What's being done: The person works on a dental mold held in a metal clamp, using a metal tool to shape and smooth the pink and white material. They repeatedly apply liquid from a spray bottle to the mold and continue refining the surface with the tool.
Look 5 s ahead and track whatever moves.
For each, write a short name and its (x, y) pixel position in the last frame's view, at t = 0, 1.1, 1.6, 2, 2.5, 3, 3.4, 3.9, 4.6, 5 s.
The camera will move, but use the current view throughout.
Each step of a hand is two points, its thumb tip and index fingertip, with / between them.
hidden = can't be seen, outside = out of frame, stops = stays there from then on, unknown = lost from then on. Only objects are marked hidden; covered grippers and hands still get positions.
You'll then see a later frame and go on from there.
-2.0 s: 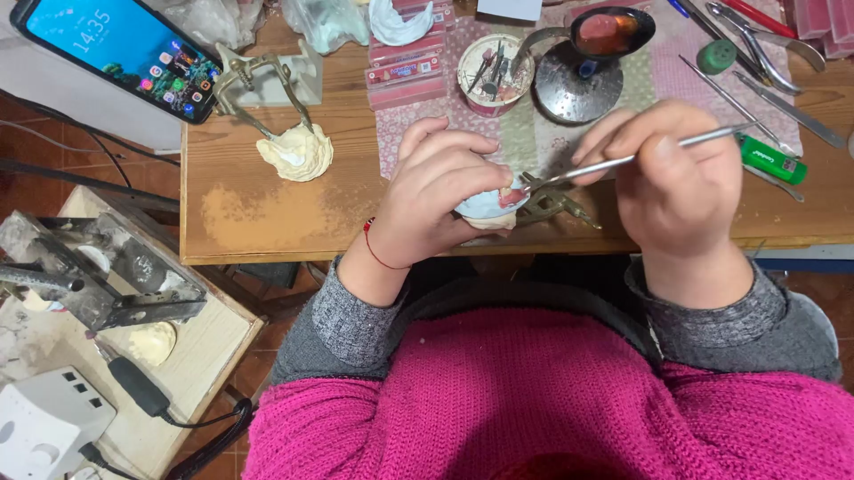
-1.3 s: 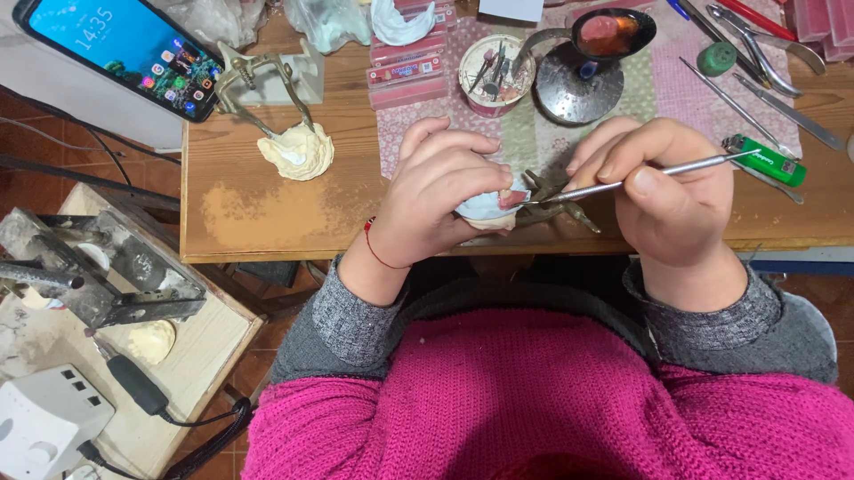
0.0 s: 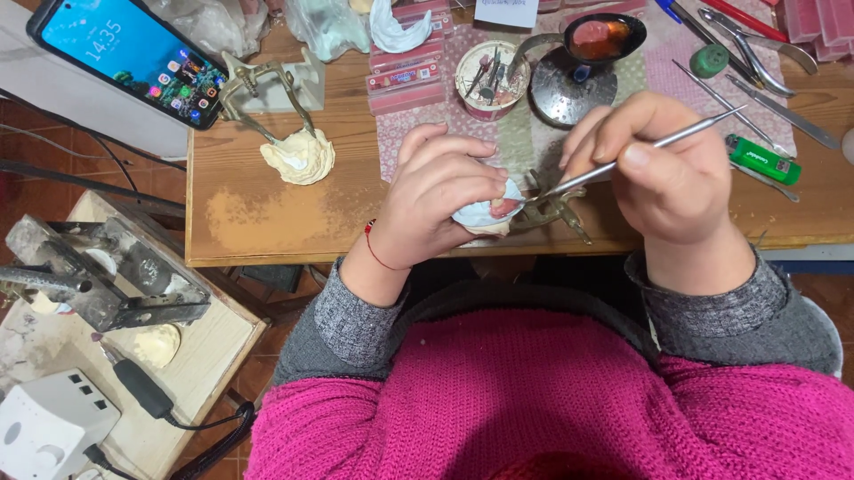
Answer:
dental mold on brass articulator: (504, 211) (507, 188) (518, 197) (507, 208) (498, 155) (498, 162) stops
double-ended metal wax spatula: (635, 155) (641, 128) (616, 104) (660, 134) (709, 73) (683, 119) (633, 170) (626, 182) (695, 146) (704, 81)
left hand: (512, 209)/(501, 186) (512, 201)/(505, 212) (476, 227)/(478, 157) (504, 216)/(511, 192) (499, 163)/(505, 141) (503, 170)/(504, 139) (501, 172)/(503, 147) (501, 171)/(500, 148) (496, 168)/(496, 143) (497, 170)/(503, 140)
right hand: (633, 157)/(610, 166) (554, 168)/(600, 152) (548, 156)/(587, 136) (619, 124)/(623, 62) (712, 60)/(694, 67) (712, 106)/(671, 118) (638, 173)/(616, 157) (624, 181)/(609, 172) (710, 140)/(678, 129) (693, 73)/(675, 74)

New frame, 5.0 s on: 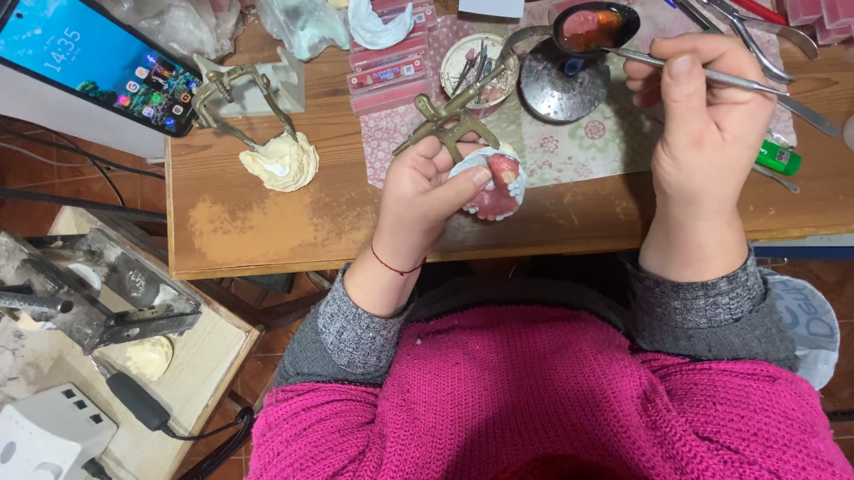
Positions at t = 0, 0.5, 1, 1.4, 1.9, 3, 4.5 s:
dental mold on brass articulator: (476, 164) (473, 166) (471, 165) (471, 165) (471, 167) (447, 155) (456, 167)
double-ended metal wax spatula: (694, 72) (605, 195) (591, 219) (591, 217) (634, 180) (687, 64) (667, 161)
left hand: (482, 173)/(487, 141) (478, 174)/(484, 138) (475, 174)/(480, 142) (473, 172)/(479, 140) (473, 177)/(483, 141) (403, 131)/(448, 105) (414, 142)/(463, 122)
right hand: (681, 65)/(663, 65) (605, 203)/(587, 186) (577, 225)/(573, 210) (577, 227)/(572, 203) (648, 199)/(620, 163) (716, 9)/(685, 70) (648, 152)/(646, 140)

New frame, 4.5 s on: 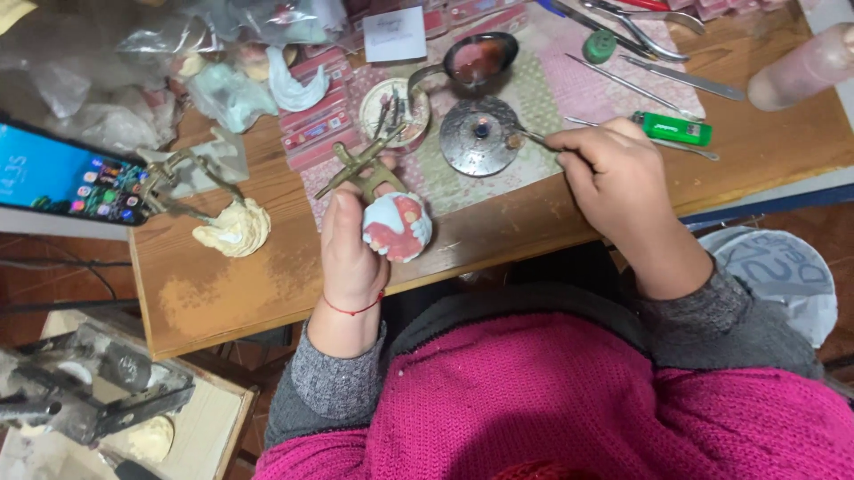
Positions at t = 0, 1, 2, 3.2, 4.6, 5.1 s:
double-ended metal wax spatula: (574, 157) (552, 146) stops
flat metal scalpel: (685, 77) (682, 66) (443, 216) (438, 210) (440, 203) (512, 84)
left hand: (338, 194)/(387, 163) (388, 217)/(389, 168) (379, 203)/(388, 175) (366, 200)/(383, 180) (364, 198)/(380, 201) (363, 200)/(378, 193)
right hand: (561, 151)/(555, 141) (698, 88)/(694, 75) (445, 221)/(459, 214) (426, 211)/(452, 213) (434, 199)/(454, 203) (517, 94)/(522, 89)

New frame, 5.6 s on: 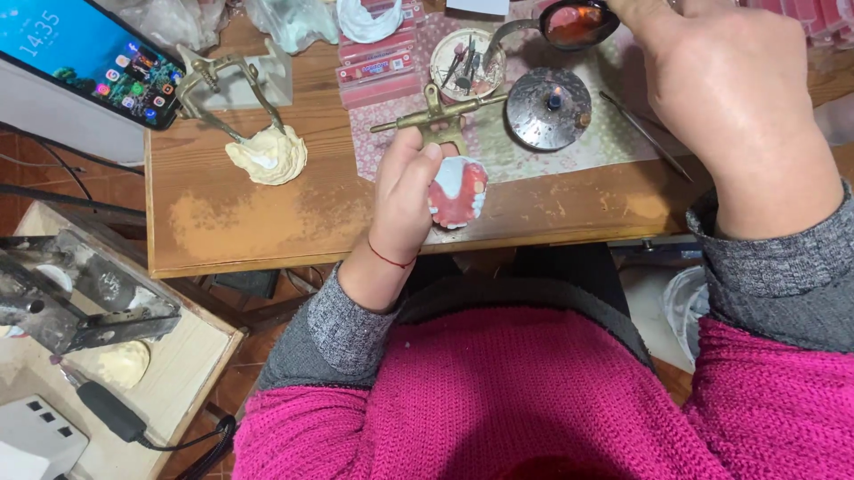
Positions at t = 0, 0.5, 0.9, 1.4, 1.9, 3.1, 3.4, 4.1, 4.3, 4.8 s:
dental mold on brass articulator: (452, 167) (457, 171) (461, 173) (460, 172) (455, 167) (444, 166) (389, 159) (362, 156) (384, 163) (417, 169)
flat metal scalpel: (592, 109) (548, 154) (515, 187) (515, 182) (511, 167) (563, 144) (501, 189) (492, 208) (528, 190) (618, 146)
left hand: (433, 149)/(451, 141) (437, 151)/(459, 129) (439, 151)/(451, 150) (436, 151)/(457, 141) (429, 148)/(445, 146) (413, 151)/(438, 136) (349, 146)/(382, 107) (317, 149)/(348, 103) (343, 147)/(379, 114) (384, 148)/(413, 145)
right hand: (673, 38)/(628, 5) (548, 161)/(565, 152) (508, 187)/(537, 185) (503, 183)/(538, 182) (494, 172)/(526, 180) (553, 145)/(563, 148) (495, 202)/(491, 186) (488, 205)/(487, 199) (638, 76)/(626, 82) (671, 31)/(676, 16)

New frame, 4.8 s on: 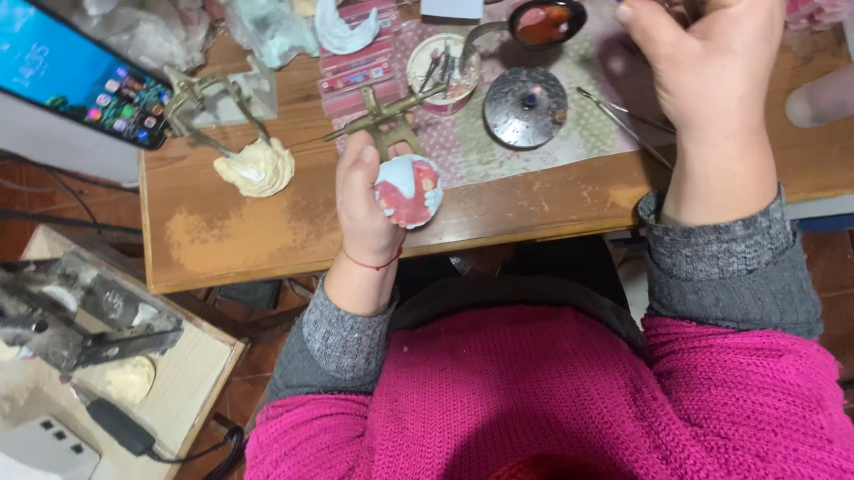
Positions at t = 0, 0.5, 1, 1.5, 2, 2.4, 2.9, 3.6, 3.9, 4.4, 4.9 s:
flat metal scalpel: (603, 134) (689, 86) (687, 85) (681, 95) stops
translucent plastic bottle with nozzle: (821, 101) (821, 101) (821, 101) (821, 101) (757, 114) (503, 200) stops
left hand: (368, 150)/(397, 146) (366, 140)/(400, 121) (357, 139)/(388, 131) (359, 135)/(401, 112) (370, 164)/(388, 138) (374, 149)/(395, 91) (371, 146)/(401, 96) (360, 139)/(400, 106) (354, 135)/(398, 102) stops
right hand: (642, 16)/(645, 0) (713, 85)/(703, 78) (713, 79)/(703, 72) (797, 84)/(815, 71) (759, 119)/(762, 95) (479, 238)/(490, 171) (477, 232)/(490, 172) (474, 230)/(486, 170) (476, 238)/(489, 173) (471, 246)/(484, 178) (474, 239)/(490, 174)

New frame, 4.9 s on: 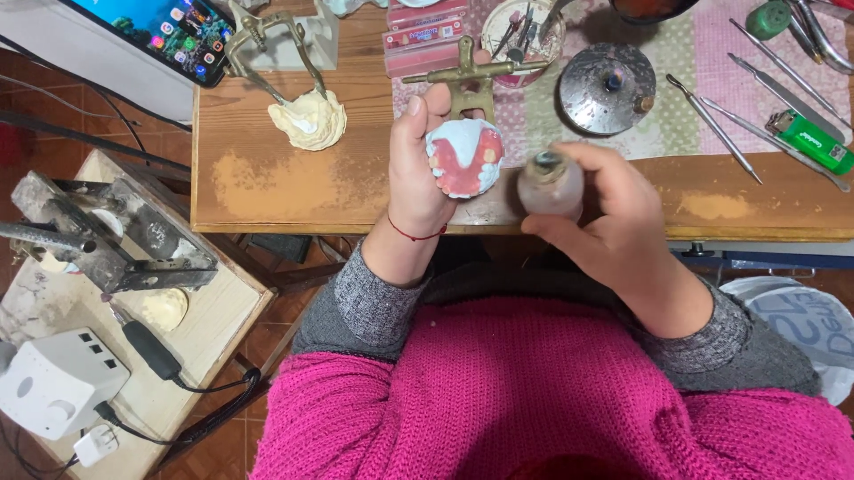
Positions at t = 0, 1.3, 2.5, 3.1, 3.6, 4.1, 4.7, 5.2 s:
translucent plastic bottle with nozzle: (551, 187) (546, 178) (547, 188) (549, 175) (533, 205) (537, 203) (562, 185) (571, 181)
left hand: (415, 94)/(471, 62) (459, 125)/(457, 59) (450, 123)/(448, 64) (457, 132)/(453, 69) (461, 138)/(461, 80) (442, 134)/(437, 65) (424, 130)/(433, 61) (423, 134)/(446, 57)
right hand: (525, 225)/(556, 156) (528, 214)/(565, 141) (535, 219)/(563, 153) (528, 215)/(560, 143) (524, 239)/(542, 173) (524, 233)/(546, 171) (543, 226)/(574, 157) (553, 218)/(586, 158)

